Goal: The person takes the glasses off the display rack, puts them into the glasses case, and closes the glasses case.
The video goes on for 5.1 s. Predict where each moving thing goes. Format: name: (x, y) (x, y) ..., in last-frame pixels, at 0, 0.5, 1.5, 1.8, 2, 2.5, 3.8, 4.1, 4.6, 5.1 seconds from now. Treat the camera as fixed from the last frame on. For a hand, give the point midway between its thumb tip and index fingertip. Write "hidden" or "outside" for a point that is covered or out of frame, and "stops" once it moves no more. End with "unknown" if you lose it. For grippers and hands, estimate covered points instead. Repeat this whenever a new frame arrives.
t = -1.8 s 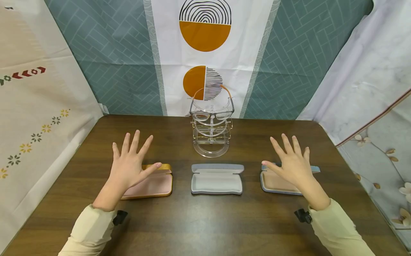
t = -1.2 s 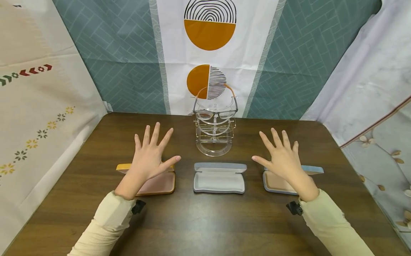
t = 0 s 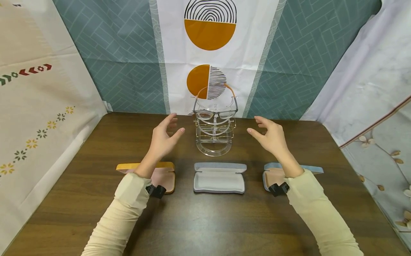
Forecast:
gray-framed glasses with orange temple tips: (216, 112) (216, 112) (216, 112) (216, 112) (216, 112) (217, 111) (223, 125) (222, 130) (219, 139) (218, 148)
left hand: (178, 121) (180, 116) (189, 106) (192, 107) (193, 108) (193, 107) (195, 120) (194, 124) (191, 132) (189, 140)
right hand: (250, 123) (247, 116) (241, 105) (237, 105) (236, 105) (238, 106) (247, 120) (247, 125) (246, 132) (245, 138)

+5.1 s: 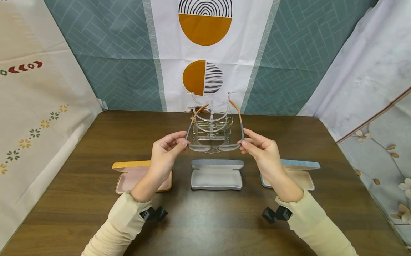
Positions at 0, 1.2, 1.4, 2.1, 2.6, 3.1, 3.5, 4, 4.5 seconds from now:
gray-framed glasses with orange temple tips: (215, 146) (215, 162) (215, 164) (215, 166) stops
left hand: (184, 138) (186, 156) (186, 159) (187, 161) (188, 162) (189, 163) (189, 165) (190, 165) (192, 167)
right hand: (241, 135) (241, 151) (241, 152) stops

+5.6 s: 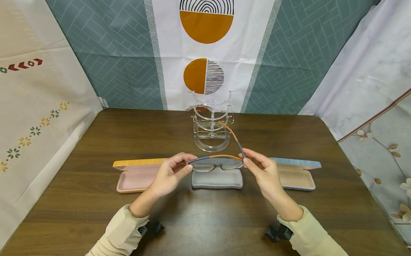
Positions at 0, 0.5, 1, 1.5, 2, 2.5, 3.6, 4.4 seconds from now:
right hand: (241, 155) (241, 156) (240, 155) (238, 157) (237, 159) (236, 160) (236, 164) (236, 166)

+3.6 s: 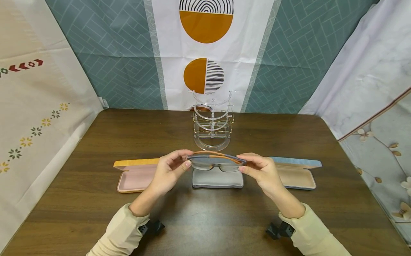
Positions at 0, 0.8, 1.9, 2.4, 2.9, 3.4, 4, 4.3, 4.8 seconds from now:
gray-framed glasses with orange temple tips: (216, 165) (216, 166) (205, 165) (204, 166) (197, 166) (185, 169) (174, 170) (170, 170) (162, 170)
left hand: (190, 160) (189, 161) (178, 163) (176, 164) (170, 165) (161, 174) (150, 177) (146, 178) (138, 177)
right hand: (236, 163) (236, 165) (228, 171) (223, 171) (215, 171) (203, 173) (191, 175) (187, 176) (181, 175)

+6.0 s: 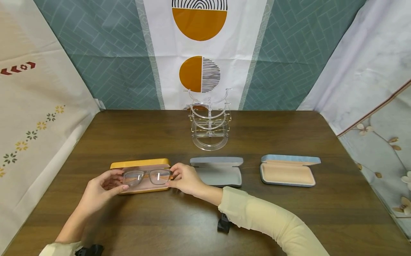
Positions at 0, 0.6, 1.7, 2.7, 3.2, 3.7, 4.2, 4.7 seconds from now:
left hand: (124, 181) (120, 182) (122, 183) (107, 165) (116, 160) (117, 162) (118, 164) (117, 167)
right hand: (166, 178) (160, 177) (162, 180) (166, 162) (160, 161) (158, 164) (158, 166) (158, 168)

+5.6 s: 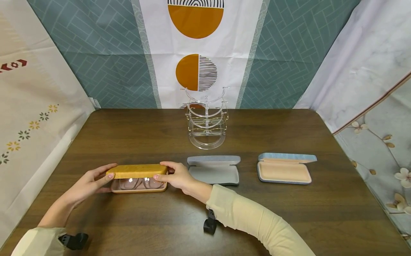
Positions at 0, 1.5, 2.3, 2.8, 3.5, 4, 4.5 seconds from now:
left hand: (112, 170) (116, 177) (115, 176) (113, 173) (129, 168) (142, 167) (158, 167)
right hand: (154, 171) (158, 176) (160, 174) (162, 173) (165, 174) (175, 172) (190, 169)

